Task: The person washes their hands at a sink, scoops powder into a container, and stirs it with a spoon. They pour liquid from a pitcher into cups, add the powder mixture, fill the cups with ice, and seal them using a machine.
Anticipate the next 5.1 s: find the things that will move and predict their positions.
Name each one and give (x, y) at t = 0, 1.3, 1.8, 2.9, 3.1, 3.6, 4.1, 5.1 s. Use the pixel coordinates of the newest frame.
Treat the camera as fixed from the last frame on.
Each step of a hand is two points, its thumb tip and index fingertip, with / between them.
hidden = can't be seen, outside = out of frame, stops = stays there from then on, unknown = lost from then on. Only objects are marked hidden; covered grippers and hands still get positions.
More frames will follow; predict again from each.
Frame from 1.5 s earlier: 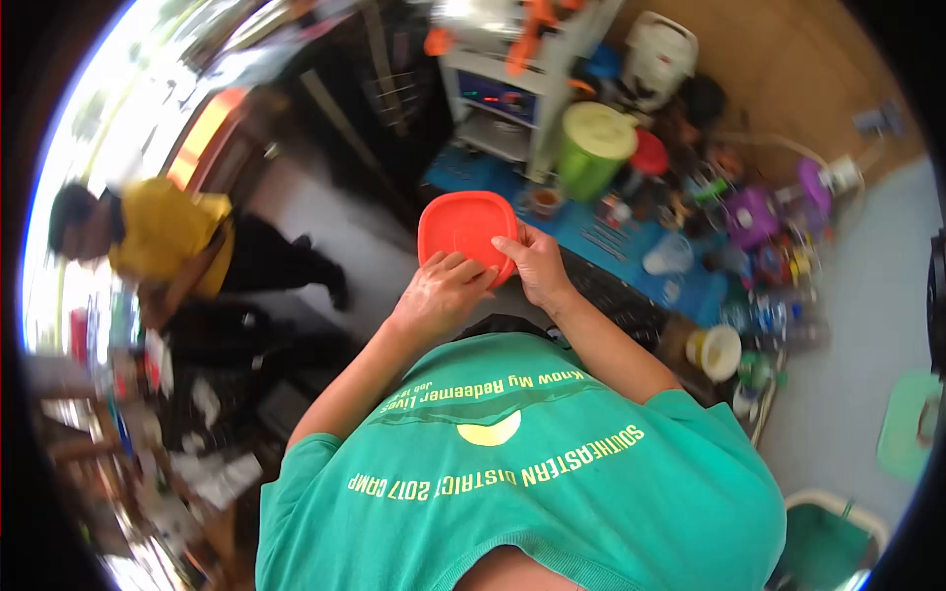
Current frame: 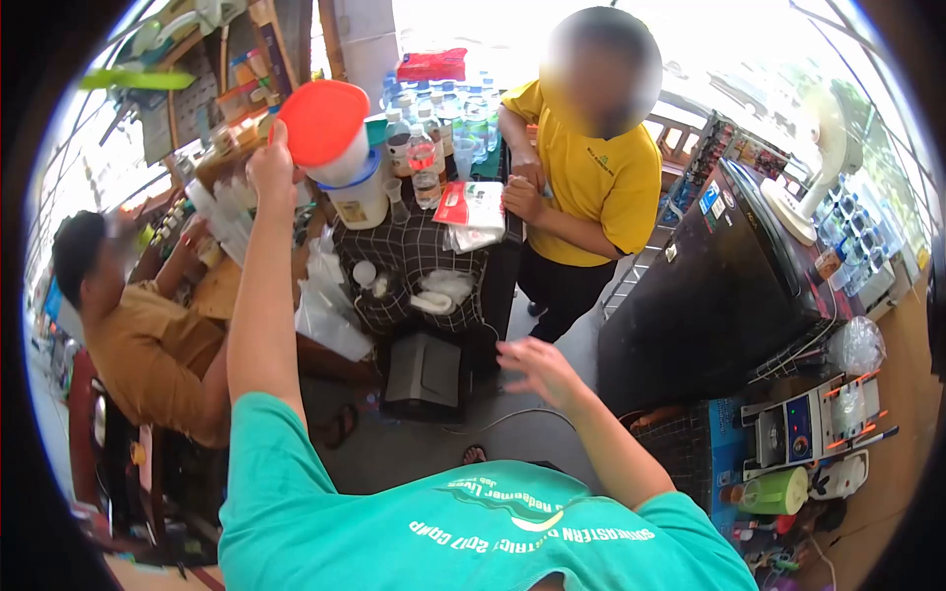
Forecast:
clear plastic cup with dark brown mix: (745, 576) (745, 576) (757, 575) (824, 490) stops
left hand: (280, 115)/(291, 135) (719, 441)/(722, 435) (849, 505)/(849, 500) (865, 484)/(857, 469) stops
right hand: (518, 345)/(506, 346) (708, 580)/outside (751, 569)/(762, 573) (816, 490)/(824, 488) stops

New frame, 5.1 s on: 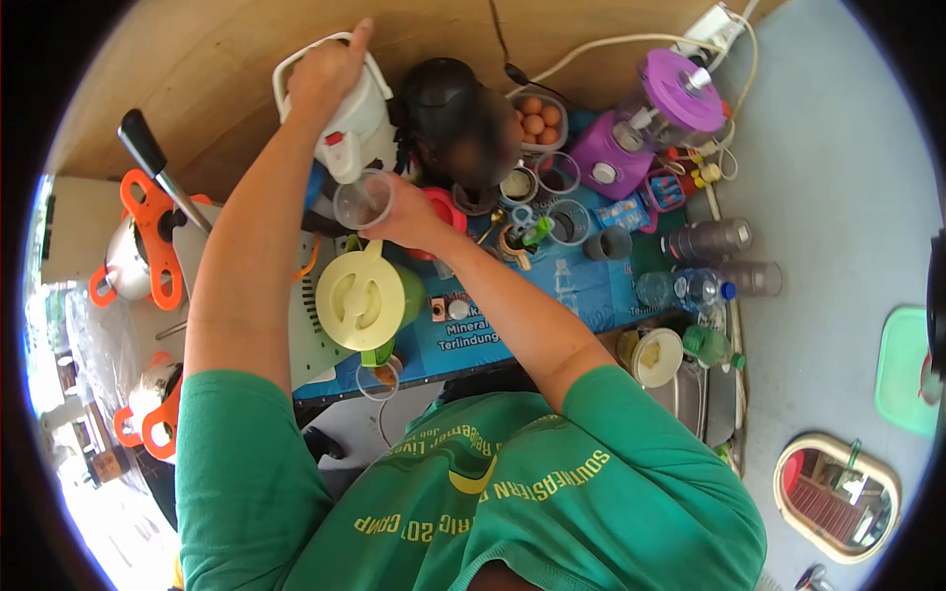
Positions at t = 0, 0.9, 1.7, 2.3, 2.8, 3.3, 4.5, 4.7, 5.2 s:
clear plastic cup with dark brown mix: (364, 201) (546, 348) (563, 331) (533, 470) (504, 540) (529, 426) (577, 299) stops
metal spoon: hidden hidden (522, 341) (514, 478) (469, 538) hidden hidden hidden hidden
metal spoon: hidden hidden hidden hidden hidden hidden (526, 244) (524, 249) (441, 331)
left hand: (369, 23)/(337, 52) (513, 233)/(506, 227) (502, 341)/(496, 339) (513, 475)/(505, 458) (467, 549)/(448, 528) (517, 434)/(517, 421) (540, 233)/(527, 241) (536, 239)/(528, 238) (421, 393)/(423, 385)
right hand: (365, 232)/(372, 180) (531, 368)/(551, 321) (541, 350)/(561, 299) (505, 478)/(486, 412) (475, 543)/(461, 490) (503, 435)/(513, 388) (553, 309)/(584, 275) (551, 310)/(582, 279) (532, 367)/(540, 346)

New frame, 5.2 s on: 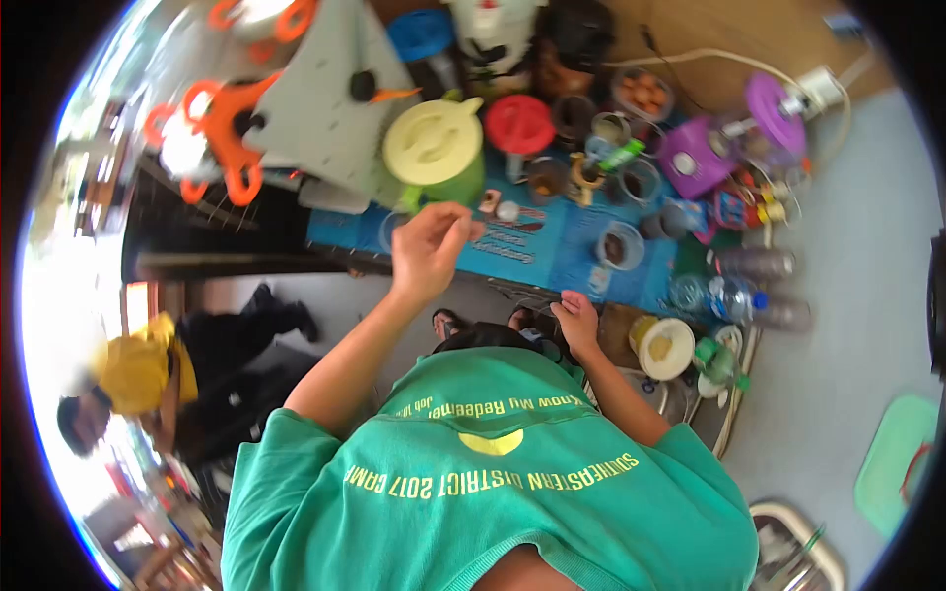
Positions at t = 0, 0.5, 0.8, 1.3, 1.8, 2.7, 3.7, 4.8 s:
clear plastic cup with orange mix: (393, 232) (405, 235) (404, 232) (515, 257) (554, 229) (553, 221) stops
metal spoon: (494, 199) (400, 239) (440, 243) (508, 252) hidden hidden (559, 222) hidden
left hand: (459, 214)/(463, 211) (398, 247)/(393, 246) (403, 244)/(404, 242) (506, 249)/(502, 247) (558, 229)/(551, 227) (565, 225)/(555, 224) (557, 214)/(546, 215) (559, 212)/(549, 210)
right hand: (550, 299)/(564, 286) (401, 251)/(419, 217) (394, 247)/(408, 217) (496, 272)/(524, 236) (537, 247)/(573, 218) (631, 246)/(633, 246) stops

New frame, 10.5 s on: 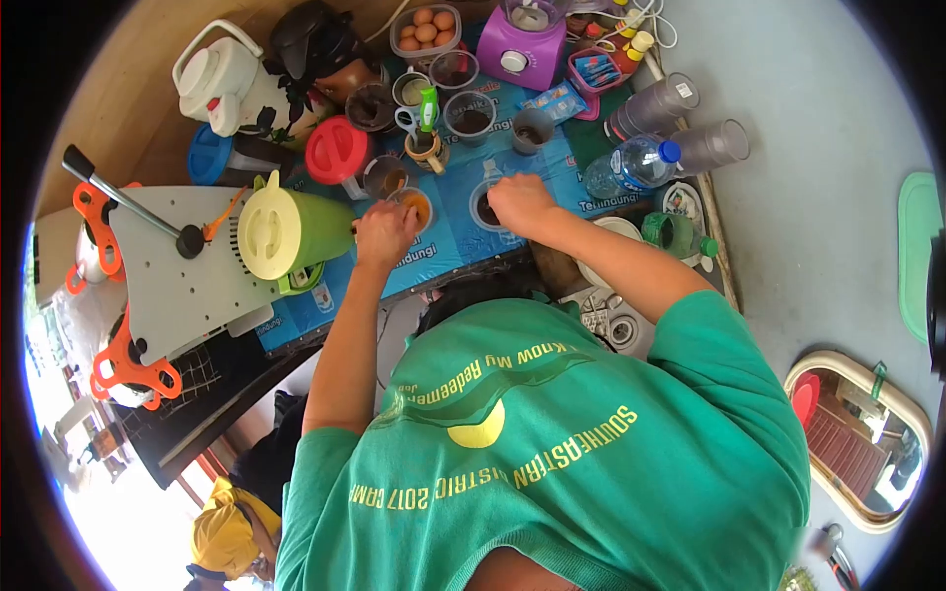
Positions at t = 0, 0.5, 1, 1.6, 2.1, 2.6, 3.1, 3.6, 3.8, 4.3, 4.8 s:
left hand: (406, 203)/(398, 210) (401, 206)/(396, 215) (400, 206)/(393, 212) (402, 209)/(398, 213) (399, 210)/(393, 216) (406, 220)/(400, 220) stops

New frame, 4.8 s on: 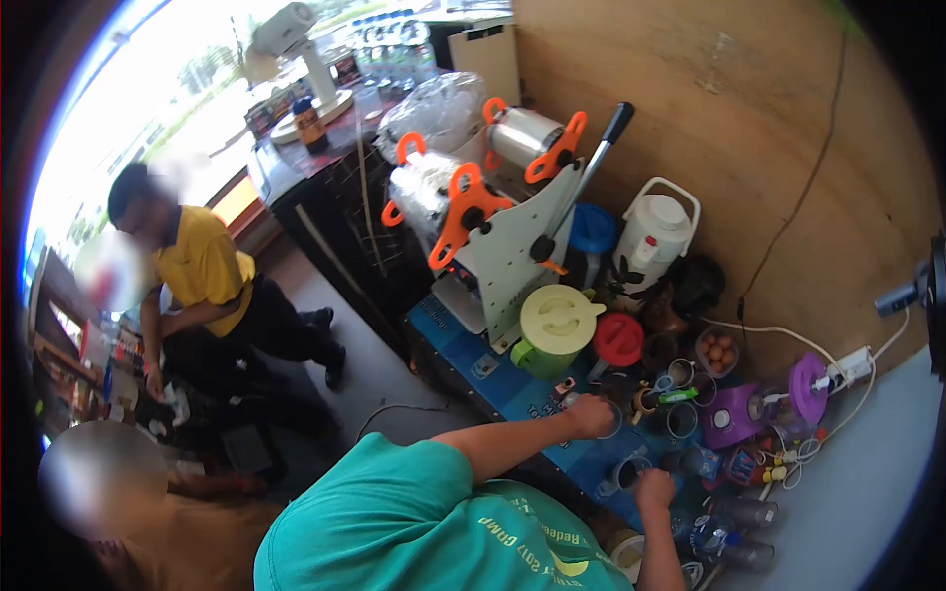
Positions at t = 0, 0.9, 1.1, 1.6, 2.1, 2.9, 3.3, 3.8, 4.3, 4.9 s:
metal spoon: hidden hidden hidden hidden hidden hidden (637, 471) (637, 471) (646, 475) (671, 459)
right hand: (640, 472)/(643, 476) (642, 473)/(644, 474) (642, 472)/(644, 474) (642, 472)/(644, 475) (639, 470)/(643, 474) (644, 476)/(641, 477) (645, 477)/(643, 478) (645, 478)/(643, 478) (652, 483)/(651, 485) (684, 463)/(684, 470)

